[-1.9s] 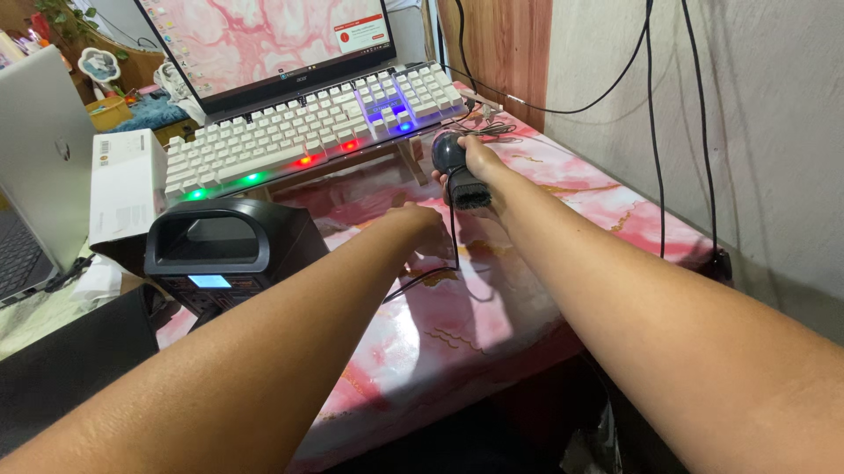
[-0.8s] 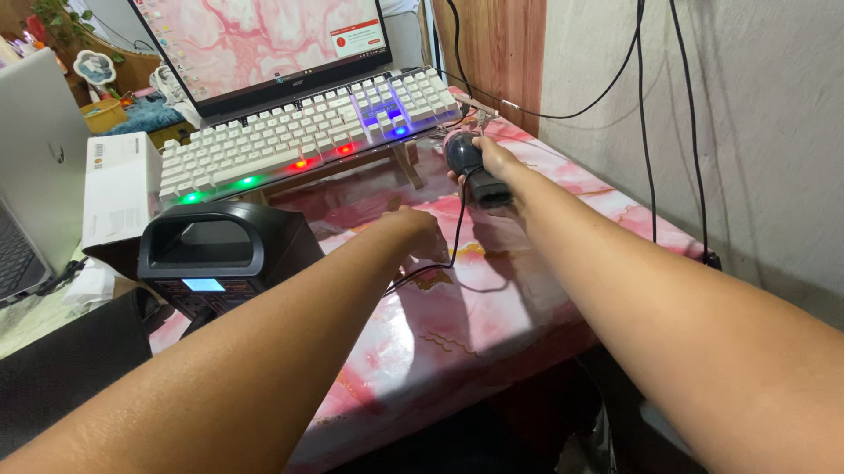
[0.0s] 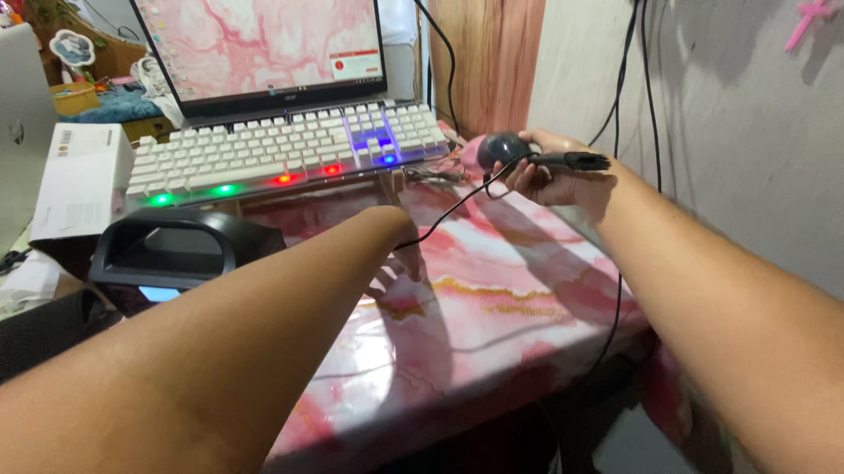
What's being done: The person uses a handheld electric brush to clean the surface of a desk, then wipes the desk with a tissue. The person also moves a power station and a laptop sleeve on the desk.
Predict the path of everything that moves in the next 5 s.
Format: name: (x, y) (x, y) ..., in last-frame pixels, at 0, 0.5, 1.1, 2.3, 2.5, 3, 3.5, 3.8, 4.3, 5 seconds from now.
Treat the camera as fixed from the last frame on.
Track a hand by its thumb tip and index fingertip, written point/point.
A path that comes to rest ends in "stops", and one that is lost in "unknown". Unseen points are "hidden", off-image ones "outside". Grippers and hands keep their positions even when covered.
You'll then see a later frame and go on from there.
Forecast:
pink and black handheld vacuum brush: (504, 153) (495, 142) (479, 144) (495, 155) (495, 156) (487, 152) (482, 149) (487, 151) (486, 151) (497, 148)
left hand: (422, 278)/(421, 269) (419, 266)/(420, 259) (405, 250)/(409, 245) (439, 249)/(447, 249) (439, 251)/(448, 252) (435, 249)/(446, 253) (431, 247)/(444, 252) (429, 245)/(443, 250) (425, 247)/(441, 252) (435, 246)/(448, 249)
right hand: (510, 138)/(500, 163) (503, 126)/(501, 144) (490, 129)/(477, 155) (505, 142)/(493, 172) (502, 143)/(500, 168) (493, 138)/(488, 168) (489, 135)/(478, 164) (490, 137)/(482, 165) (497, 139)/(485, 168) (504, 137)/(485, 162)

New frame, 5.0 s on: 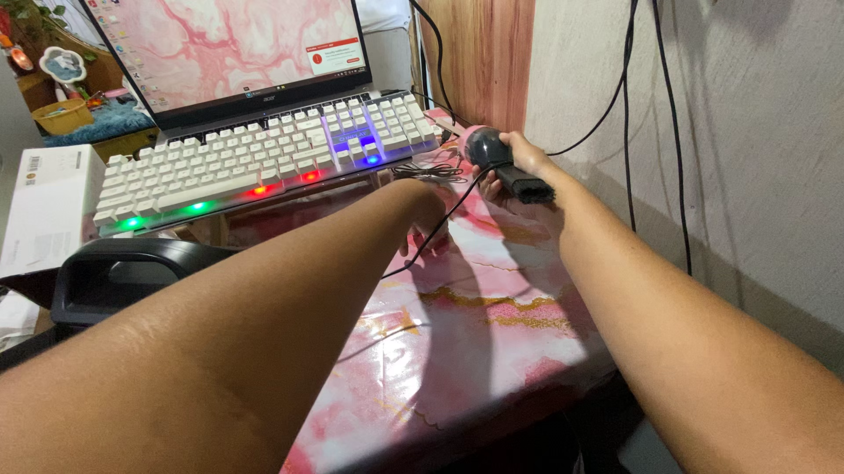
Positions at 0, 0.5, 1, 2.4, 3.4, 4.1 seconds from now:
pink and black handheld vacuum brush: (489, 150) (494, 165) (448, 216) (339, 186) (338, 198) (236, 232)
left hand: (430, 256)/(445, 258) (431, 254)/(449, 255) (424, 246)/(437, 184) (330, 165)/(329, 171) (306, 157)/(312, 165) (184, 197)/(207, 201)
right hand: (496, 138)/(478, 166) (503, 151)/(480, 177) (462, 200)/(432, 221) (449, 299)/(466, 257) (469, 309)/(450, 272) (483, 247)/(490, 237)

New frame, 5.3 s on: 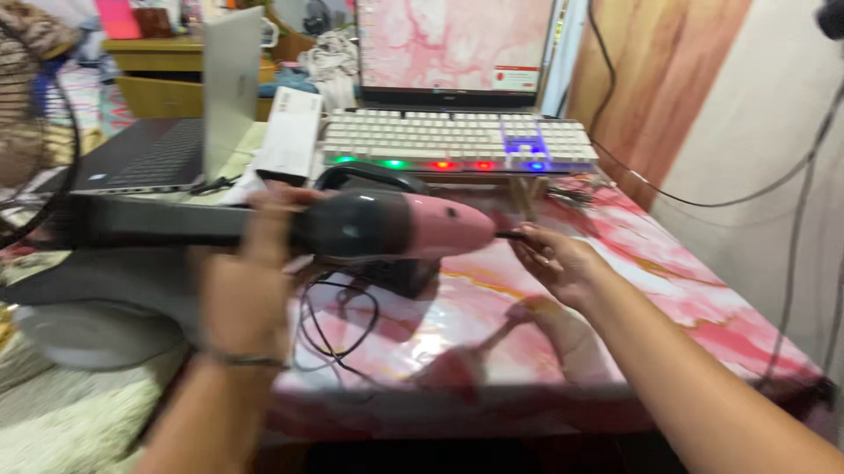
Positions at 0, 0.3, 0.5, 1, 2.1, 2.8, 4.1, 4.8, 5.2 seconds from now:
pink and black handheld vacuum brush: (340, 225) (66, 208) outside outside outside (244, 161) (425, 181) (420, 178) (419, 160)
white tissue: (240, 192) (238, 192) (236, 192) (233, 191) (217, 115) (507, 297) (645, 265) (599, 241) (506, 235)
left hand: (275, 188)/(304, 202) outside outside outside outside (139, 96)/(188, 125) (391, 128)/(404, 151) (380, 126)/(397, 148) (384, 109)/(397, 135)
right hand: (531, 227)/(523, 229) (465, 204)/(457, 212) (357, 202)/(353, 219) (236, 202)/(231, 186) (236, 85)/(272, 87) (538, 280)/(516, 265) (595, 290)/(598, 285) (587, 278)/(583, 275) (521, 254)/(526, 255)

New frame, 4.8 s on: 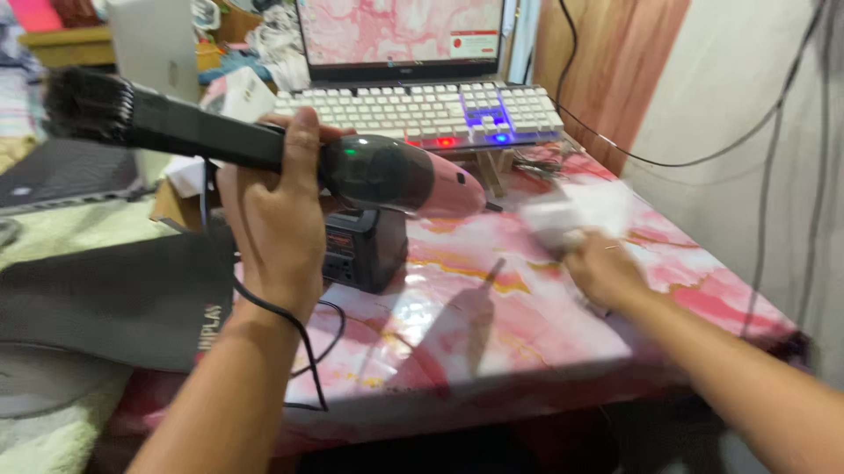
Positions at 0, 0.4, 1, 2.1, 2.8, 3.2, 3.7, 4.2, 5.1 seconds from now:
pink and black handheld vacuum brush: (363, 169) (343, 93) (312, 82) (309, 79) (245, 78) hidden hidden (312, 91) (332, 126)
white tissue: (578, 217) (481, 218) (529, 194) (430, 216) (533, 212) (476, 235) (663, 222) (622, 195) (615, 228)
left hand: (303, 108)/(331, 134) (304, 86)/(328, 118) (326, 100)/(344, 123) (304, 82)/(316, 106) (309, 95)/(329, 125) (321, 94)/(345, 121) (336, 95)/(359, 125) (354, 109)/(371, 131) (288, 86)/(298, 107)
right hand: (568, 258)/(564, 254) (498, 237)/(504, 237) (546, 228)/(549, 227) (437, 227)/(442, 230) (550, 239)/(547, 238) (489, 264)/(494, 261) (565, 238)/(567, 238) (500, 244)/(500, 242) (615, 244)/(613, 234)

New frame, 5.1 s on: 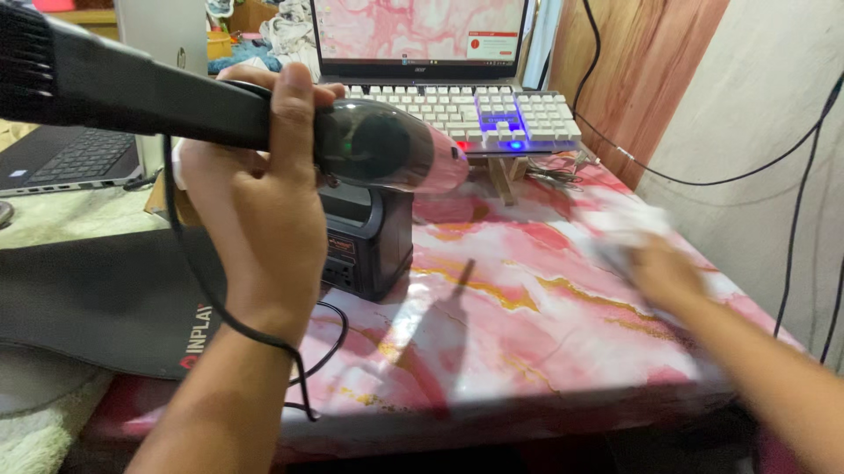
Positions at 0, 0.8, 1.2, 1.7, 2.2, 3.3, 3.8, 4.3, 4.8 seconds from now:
pink and black handheld vacuum brush: (359, 141) (341, 165) (334, 181) outside outside outside outside stops
white tissue: (630, 244) (473, 283) (473, 283) (473, 283) (473, 283) (473, 283) (496, 298) (524, 321) (502, 320)
black INPLAY sleeve pad: (99, 296) (99, 296) (99, 296) (99, 296) (99, 296) (161, 297) (127, 270) stops
left hand: (299, 76)/(308, 100) (261, 108)/(305, 131) (258, 133)/(293, 149) outside outside outside (459, 260)/(468, 248) (534, 324)/(522, 282) (521, 332)/(531, 291)
right hand: (629, 260)/(626, 249) (505, 142)/(479, 154) (497, 136)/(469, 147) (111, 72)/(130, 90) (19, 172)/(42, 195) (46, 239)/(63, 244) (502, 220)/(520, 206) (613, 266)/(611, 257) (610, 265)/(613, 254)

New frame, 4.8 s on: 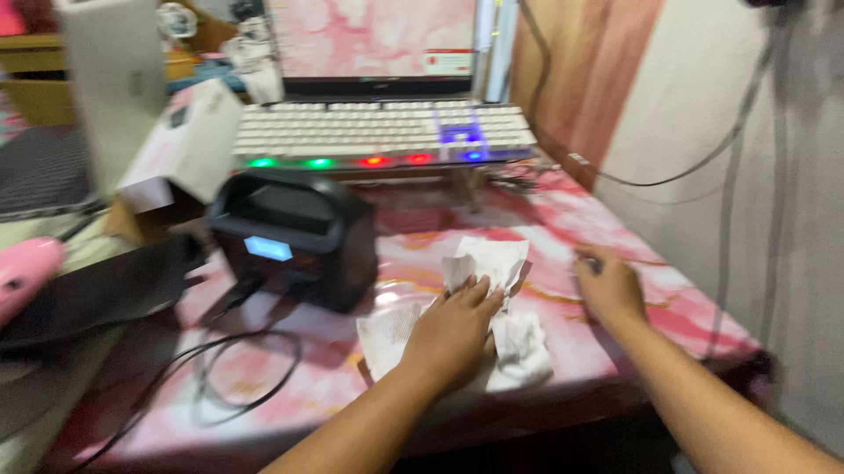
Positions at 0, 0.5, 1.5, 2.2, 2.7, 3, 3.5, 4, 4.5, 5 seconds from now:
white tissue: (468, 320) (380, 350) (388, 376) (282, 256) (331, 325) (362, 338) (321, 271) (385, 266) (357, 252) (376, 197)
black portable power station: (293, 240) (293, 240) (381, 216) (627, 247) (659, 256) stops
left hand: (489, 330)/(497, 291) (415, 335)/(433, 314) (415, 378)/(423, 344) (294, 210)/(279, 197) (405, 309)/(400, 274) (429, 331)/(435, 295) (349, 257)/(349, 242) (452, 254)/(451, 236) (410, 224)/(406, 223) (404, 207)/(404, 180)
right hand: (571, 261)/(574, 251) (377, 215)/(372, 227) (413, 171)/(428, 163) (679, 208)/(693, 208) (590, 146)/(590, 140) (438, 203)/(430, 203) (449, 217)/(457, 223) (481, 201)/(480, 209) (448, 235)/(451, 216) (448, 233)/(452, 213)

